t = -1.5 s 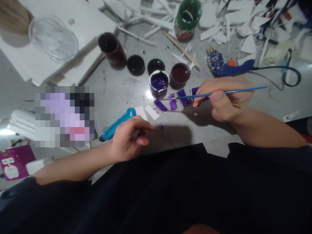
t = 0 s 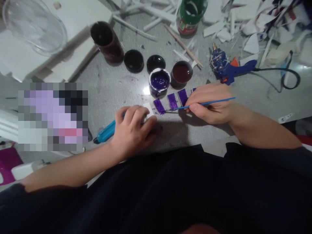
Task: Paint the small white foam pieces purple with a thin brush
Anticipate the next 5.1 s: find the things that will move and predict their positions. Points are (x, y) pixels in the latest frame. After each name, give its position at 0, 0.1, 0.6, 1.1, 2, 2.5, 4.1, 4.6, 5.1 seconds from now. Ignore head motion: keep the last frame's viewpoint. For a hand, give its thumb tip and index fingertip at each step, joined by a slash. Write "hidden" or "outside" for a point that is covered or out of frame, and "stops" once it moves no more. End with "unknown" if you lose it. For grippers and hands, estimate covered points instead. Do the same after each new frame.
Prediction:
thin blue paintbrush: (201, 105) (200, 105) (202, 105) (201, 106) (200, 105) (202, 104) (215, 107) (221, 109) (248, 56)
right hand: (187, 106)/(188, 113) (187, 108)/(189, 115) (187, 108)/(189, 115) (187, 108)/(188, 115) (189, 106)/(190, 114) (190, 105)/(192, 113) (204, 107)/(196, 115) (213, 113)/(194, 111) (220, 88)/(219, 89)

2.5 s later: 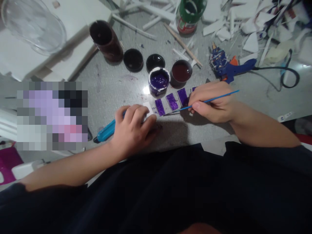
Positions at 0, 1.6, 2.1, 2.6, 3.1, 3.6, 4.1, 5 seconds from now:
thin blue paintbrush: (202, 103) (215, 105) (220, 108) (247, 54) (210, 84) (225, 88) (234, 81) (225, 76)
row of purple and white foam pieces on a stick: (173, 102) (173, 102) (173, 102) (173, 102) (171, 101) (176, 102) (182, 100) (184, 102)
right hand: (189, 104)/(192, 112) (204, 106)/(195, 114) (212, 112)/(193, 110) (219, 86)/(218, 88) (202, 97)/(205, 92) (212, 101)/(219, 99) (215, 98)/(215, 97) (199, 98)/(192, 90)

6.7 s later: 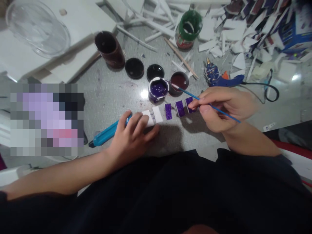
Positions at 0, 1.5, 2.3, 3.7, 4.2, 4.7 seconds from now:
thin blue paintbrush: (205, 103) (193, 99) (192, 99) (201, 109) (191, 110) (189, 111)
left hand: (152, 133)/(156, 127) (151, 134)/(160, 125) (153, 133)/(159, 123) stops
right hand: (189, 109)/(191, 104) (190, 108)/(176, 98) (190, 108)/(176, 98) (198, 115)/(182, 111) (185, 112)/(176, 112) (185, 113)/(177, 115)

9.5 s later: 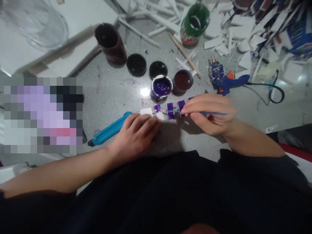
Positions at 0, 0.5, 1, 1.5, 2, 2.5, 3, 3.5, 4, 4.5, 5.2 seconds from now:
thin blue paintbrush: (193, 112) (192, 111) (193, 111) (196, 113) (198, 112) (199, 112) (213, 105) (198, 99) (196, 98) (203, 96) (218, 97)
right hand: (188, 114)/(181, 116) (186, 114)/(179, 116) (187, 113)/(179, 114) (190, 113)/(183, 118) (190, 114)/(182, 117) (192, 117)/(182, 116) (214, 105)/(201, 100) (191, 104)/(183, 98) (190, 104)/(185, 97) (199, 99)/(191, 93) (225, 99)/(206, 96)

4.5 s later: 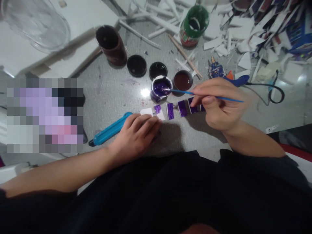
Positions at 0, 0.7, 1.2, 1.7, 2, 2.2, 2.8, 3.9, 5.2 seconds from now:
thin blue paintbrush: (203, 96) (218, 97) (201, 108) (201, 108) (200, 109) (200, 109) (199, 110) stops
right hand: (198, 99)/(191, 93) (224, 99)/(205, 96) (197, 110)/(188, 107) (197, 110)/(186, 109) (193, 111)/(184, 109) (193, 112)/(185, 108) (192, 111)/(182, 113) (188, 114)/(179, 115) (189, 113)/(180, 113)

